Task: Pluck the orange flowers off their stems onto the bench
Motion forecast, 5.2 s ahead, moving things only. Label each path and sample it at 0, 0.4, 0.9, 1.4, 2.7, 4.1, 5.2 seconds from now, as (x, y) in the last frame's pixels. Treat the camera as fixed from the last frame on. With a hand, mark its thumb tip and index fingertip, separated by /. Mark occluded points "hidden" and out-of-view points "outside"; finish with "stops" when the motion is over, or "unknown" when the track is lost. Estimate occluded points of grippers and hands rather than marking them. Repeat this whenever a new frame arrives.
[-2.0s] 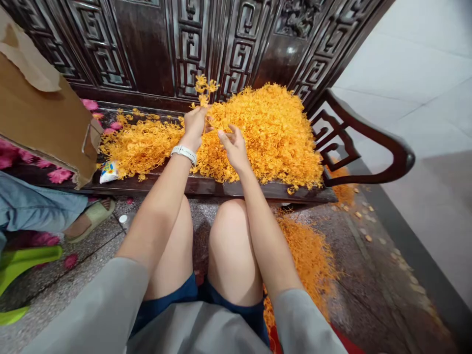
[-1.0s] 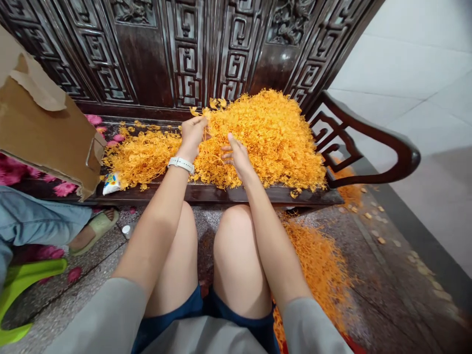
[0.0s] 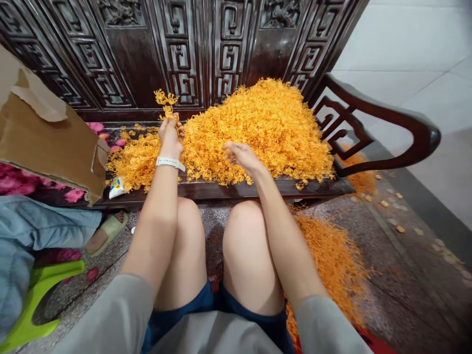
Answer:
orange flower sprig: (167, 104) (204, 103) (212, 105) (183, 97) (151, 92) (211, 135) (176, 119)
left hand: (175, 101)/(180, 110) (206, 102)/(206, 110) (215, 103)/(215, 110) (187, 93)/(190, 95) (151, 93)/(162, 104) (212, 139)/(212, 134) (193, 113)/(190, 123)
right hand: (223, 141)/(222, 152) (223, 132)/(221, 132) (215, 149)/(217, 141) (215, 140)/(229, 153) (207, 183)/(217, 186) (206, 136)/(210, 130) (208, 145)/(202, 148)

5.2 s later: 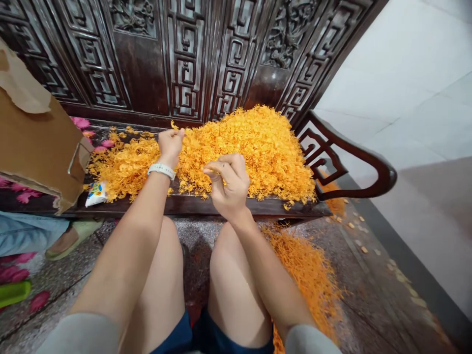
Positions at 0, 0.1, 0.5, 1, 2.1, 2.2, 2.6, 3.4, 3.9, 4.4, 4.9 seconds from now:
orange flower sprig: (177, 130) (181, 123) (210, 133) (218, 139) (185, 127) (190, 128) (208, 131) (186, 126) (226, 159) (228, 157) (229, 154)
left hand: (194, 127)/(190, 136) (189, 120)/(186, 132) (220, 130)/(210, 137) (220, 135)/(216, 143) (198, 123)/(197, 133) (197, 123)/(194, 134) (215, 131)/(210, 139) (193, 126)/(191, 135) (233, 153)/(222, 157) unknown
right hand: (212, 163)/(205, 165) (221, 159)/(217, 149) (221, 154)/(219, 153) (222, 155)/(227, 144) (216, 219)/(212, 216) (244, 196)/(231, 190) (232, 150)/(232, 152) (227, 168)/(225, 171) (232, 154)/(226, 161) (228, 195)/(223, 197) (238, 148)/(231, 161)

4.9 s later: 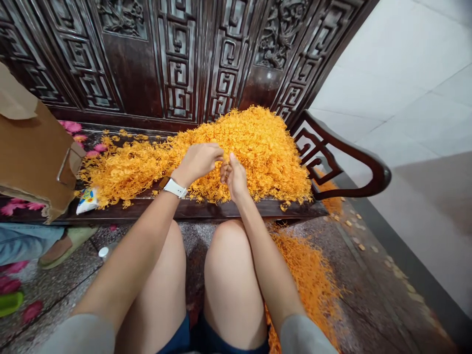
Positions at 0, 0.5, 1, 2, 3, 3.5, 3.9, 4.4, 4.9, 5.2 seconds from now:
orange flower sprig: (223, 157) (189, 134) (211, 118) (235, 158) (194, 103) hidden hidden hidden hidden hidden
left hand: (217, 156)/(218, 163) (192, 131)/(194, 135) (193, 114)/(196, 120) (238, 148)/(233, 147) (201, 129)/(198, 130) (240, 180)/(244, 174) (156, 170)/(129, 147) (158, 173)/(131, 155) (145, 163)/(107, 144) (149, 165)/(119, 144)
right hand: (231, 151)/(225, 164) (224, 188)/(214, 191) (199, 184)/(199, 175) (241, 157)/(236, 160) (208, 178)/(210, 176) (202, 180)/(201, 192) (184, 168)/(184, 170) (163, 161)/(164, 160) (170, 128)/(172, 133) (192, 117)/(197, 119)

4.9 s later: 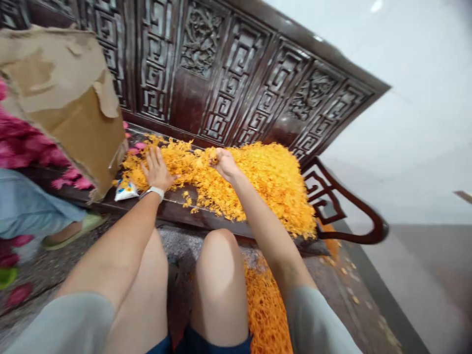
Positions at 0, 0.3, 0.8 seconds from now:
right hand: (215, 149)/(216, 154) (237, 146)/(242, 149) (256, 124)/(258, 136)

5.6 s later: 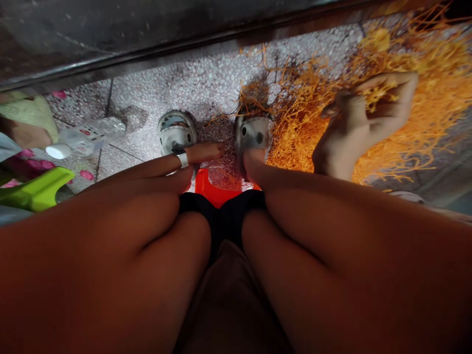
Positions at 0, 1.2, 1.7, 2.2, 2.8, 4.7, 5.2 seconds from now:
bunch of orange flower sprigs: (376, 96) (386, 97) outside hidden hidden hidden hidden
left hand: (217, 155)/(218, 160) (218, 141)/(214, 142) unknown
right hand: (346, 98)/(357, 93) (351, 98)/(359, 96) (466, 137)/(440, 135) unknown

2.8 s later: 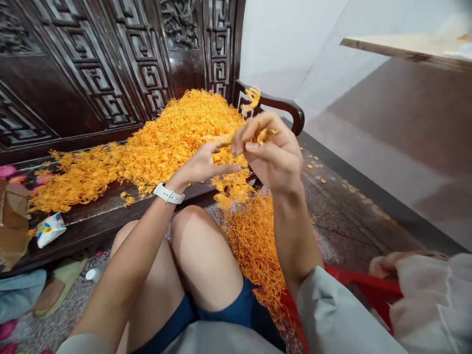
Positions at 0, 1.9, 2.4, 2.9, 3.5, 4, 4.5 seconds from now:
bunch of orange flower sprigs: (237, 152) (92, 136) (107, 148) hidden hidden hidden hidden
orange flower sprig: hidden hidden hidden hidden (197, 132) (157, 131) (103, 127)
left hand: (240, 165)/(238, 145) (95, 130)/(105, 149) (116, 136)/(120, 145) unknown
right hand: (246, 137)/(246, 137) (157, 124)/(166, 119) (137, 135)/(137, 142) (180, 112)/(174, 117) (208, 115)/(196, 118) (161, 112)/(165, 117) unknown

